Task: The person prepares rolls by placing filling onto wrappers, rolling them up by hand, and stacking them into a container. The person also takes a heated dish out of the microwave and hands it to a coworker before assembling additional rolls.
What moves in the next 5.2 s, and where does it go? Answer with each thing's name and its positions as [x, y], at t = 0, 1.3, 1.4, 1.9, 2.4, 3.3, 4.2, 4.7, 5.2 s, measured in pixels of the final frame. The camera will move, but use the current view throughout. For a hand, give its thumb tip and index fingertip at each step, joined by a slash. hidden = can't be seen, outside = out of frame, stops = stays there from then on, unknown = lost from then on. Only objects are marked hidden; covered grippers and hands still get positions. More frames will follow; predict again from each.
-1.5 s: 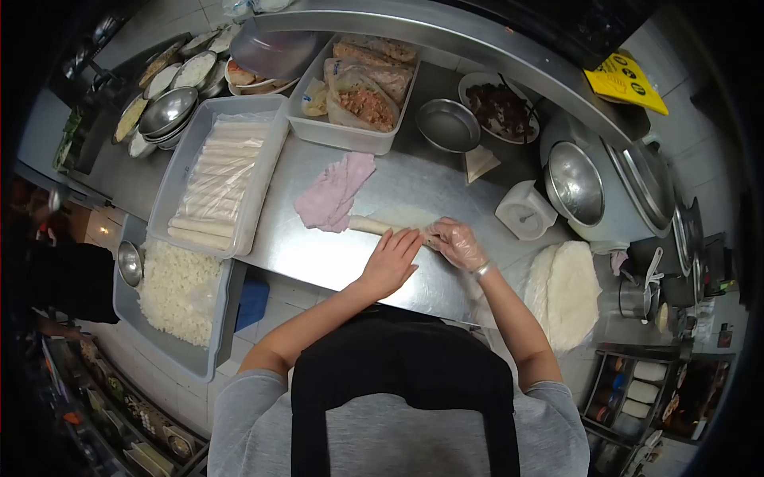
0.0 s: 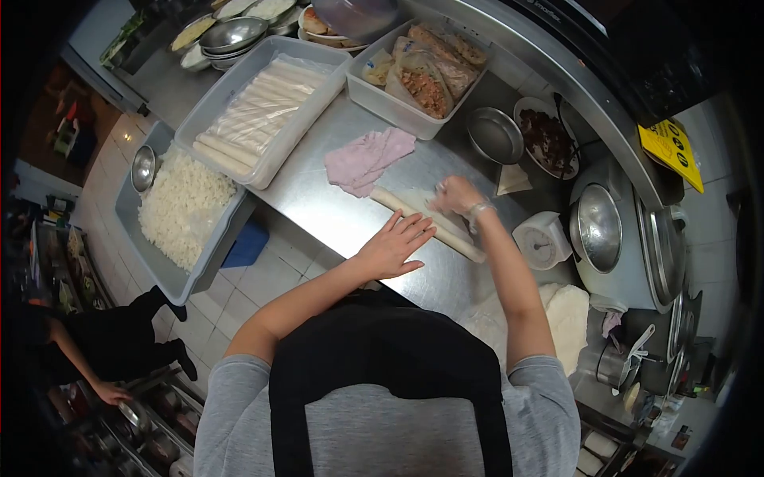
left hand: [422, 262]/[434, 226] [422, 262]/[433, 224] [424, 261]/[434, 223] [418, 256]/[419, 218] stops
right hand: [432, 206]/[444, 201] [491, 137]/[502, 131] [493, 130]/[504, 132] [420, 197]/[433, 193] [435, 211]/[446, 200] [495, 168]/[506, 180] [484, 183]/[502, 192] [469, 243]/[486, 237] [462, 236]/[477, 227]

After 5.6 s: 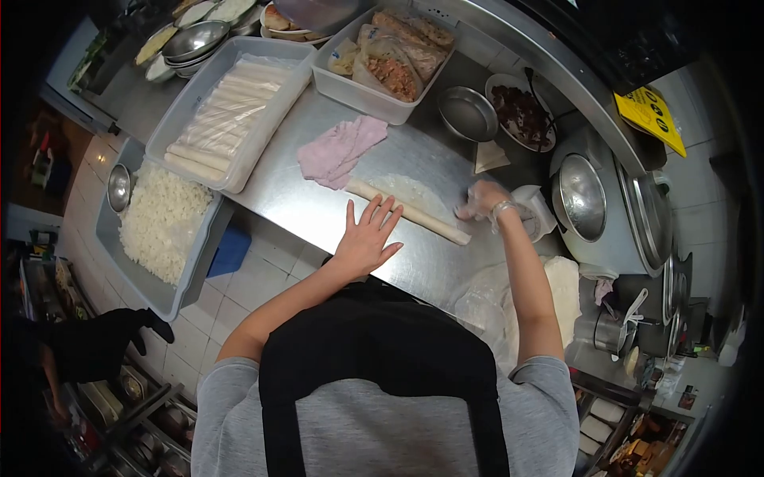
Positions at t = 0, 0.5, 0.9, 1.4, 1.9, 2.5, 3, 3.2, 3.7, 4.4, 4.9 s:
long filled spring roll: [408, 212] [407, 211] [407, 208] [412, 187] [411, 191] [413, 206] [444, 180] [438, 187] [452, 211] [501, 246] [496, 243]
left hand: [400, 242]/[399, 203] [400, 244]/[399, 203] [401, 238]/[412, 203] [410, 202]/[423, 179] [411, 192]/[422, 187] [441, 213]/[450, 199] [475, 195]/[475, 170] [471, 189]/[471, 177] [477, 185]/[476, 179] [522, 241]/[524, 242] [548, 230]/[552, 227]
right hand: [462, 215]/[472, 204] [453, 217]/[469, 211] [456, 206]/[466, 203] [434, 202]/[430, 195] [437, 193]/[434, 192] [494, 217]/[500, 205] [490, 219]/[501, 199] [450, 212]/[459, 183] [466, 192]/[486, 166] [527, 242]/[535, 222] [506, 248]/[469, 248]

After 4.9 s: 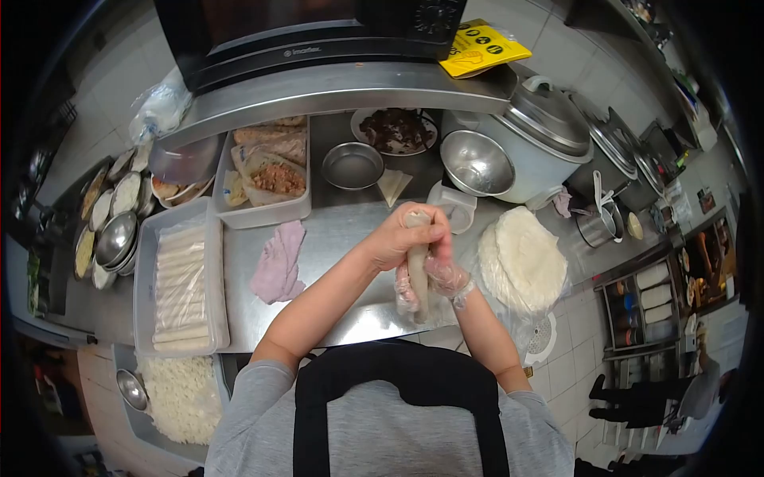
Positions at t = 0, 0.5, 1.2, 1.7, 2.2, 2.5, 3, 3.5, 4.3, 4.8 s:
long filled spring roll: [418, 265] [417, 234] [413, 238] [394, 249] [362, 240] [332, 278] [266, 288] [280, 313] [266, 295] [260, 297]
left hand: [442, 230]/[450, 221] [434, 229]/[433, 219] [432, 239]/[427, 239] [434, 245]/[432, 241] [392, 235]/[391, 233] [372, 253]/[372, 242] [154, 322]/[194, 256] [291, 286]/[291, 287] [283, 274]/[279, 271] [281, 272]/[279, 281]
right hand: [431, 261]/[407, 279] [415, 243]/[415, 221] [415, 245]/[411, 223] [402, 249]/[404, 230] [376, 240]/[367, 229] [341, 277]/[332, 251] [322, 248]/[304, 247] [268, 304]/[243, 287] [283, 311]/[262, 296] [264, 293]/[255, 281]

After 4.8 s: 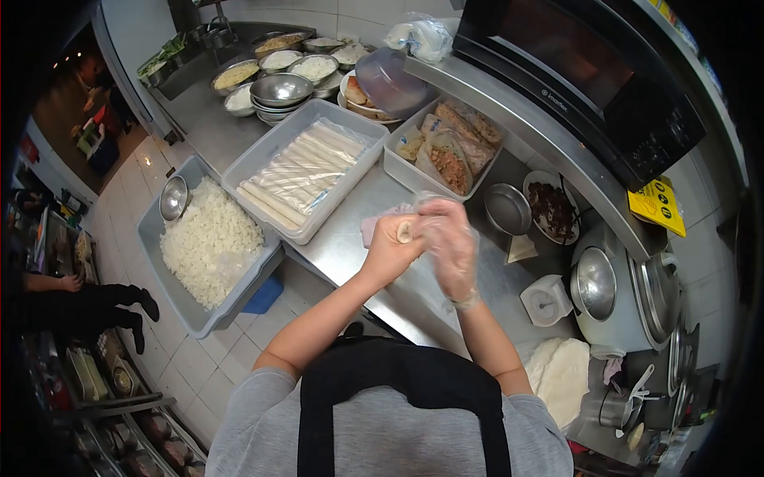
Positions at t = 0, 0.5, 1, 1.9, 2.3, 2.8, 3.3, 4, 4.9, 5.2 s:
long filled spring roll: [403, 236] [409, 267] [356, 260] [357, 254] [352, 273] [357, 277] [357, 250] [375, 290] [364, 268] [370, 283]
left hand: [432, 235]/[424, 239] [437, 265]/[439, 252] [358, 225]/[359, 180] [388, 249]/[386, 244] [391, 253]/[379, 263] [398, 273]/[399, 262] [380, 248]/[363, 207] [408, 274]/[386, 280] [396, 256]/[388, 257] [403, 260]/[392, 262]
right hand: [420, 237]/[416, 222] [405, 265]/[416, 241] [353, 267]/[350, 269] [357, 272]/[360, 246] [388, 268]/[370, 247] [375, 283]/[366, 258] [355, 281]/[347, 257] [391, 313]/[381, 267] [363, 281]/[372, 257] [366, 287]/[375, 255]

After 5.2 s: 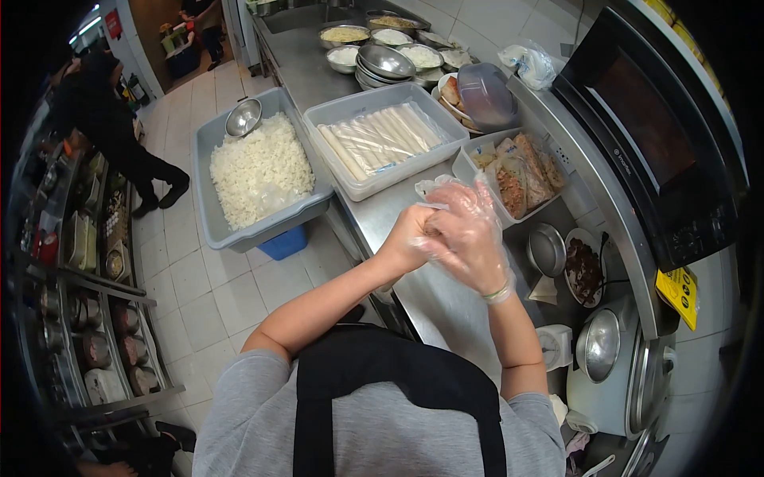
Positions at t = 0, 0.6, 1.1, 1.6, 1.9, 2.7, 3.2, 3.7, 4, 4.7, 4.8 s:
long filled spring roll: [418, 244] [406, 201] [399, 173] [352, 138] [354, 152] stops
thin round wrapper: hidden hidden hidden hidden hidden hidden hidden [531, 432] [553, 457] [479, 301] [472, 301]
left hand: [455, 236]/[444, 235] [470, 256]/[470, 251] [382, 106]/[402, 113] [288, 78]/[305, 80] [337, 90]/[345, 94] [340, 125]/[348, 124] [408, 151]/[417, 150] [515, 340]/[523, 341] [512, 336]/[515, 338] [463, 232]/[469, 238] [463, 235]/[467, 239]
right hand: [417, 243]/[435, 219] [440, 261]/[448, 236] [415, 175]/[396, 176] [355, 144]/[363, 133] [360, 151]/[363, 151] [360, 153]/[369, 149] [510, 306]/[523, 303] [519, 443]/[529, 444] [563, 476]/[569, 473] [514, 350]/[515, 343] [511, 352]/[510, 345]

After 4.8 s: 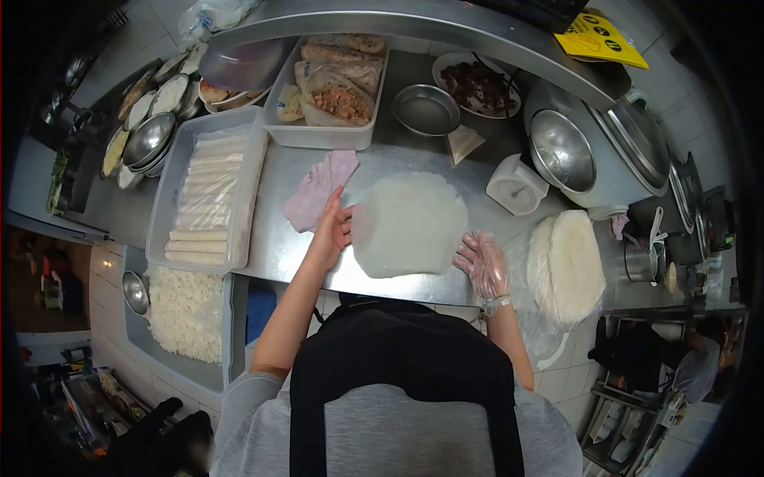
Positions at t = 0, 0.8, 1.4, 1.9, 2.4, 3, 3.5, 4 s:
open plastic bag of filling: [338, 101] [338, 101] [338, 101] [342, 105] [310, 115] [321, 102] [331, 100] [322, 99]
left hand: [336, 196]/[347, 186] [373, 216]/[376, 207] [330, 210]/[329, 191] [310, 208]/[304, 195] stops
right hand: [486, 232]/[480, 223] [471, 240]/[466, 230] [397, 134]/[396, 122] [344, 75]/[347, 66] [313, 94]/[319, 97] [327, 88]/[332, 80] [342, 105]/[338, 88] [325, 101]/[329, 83]

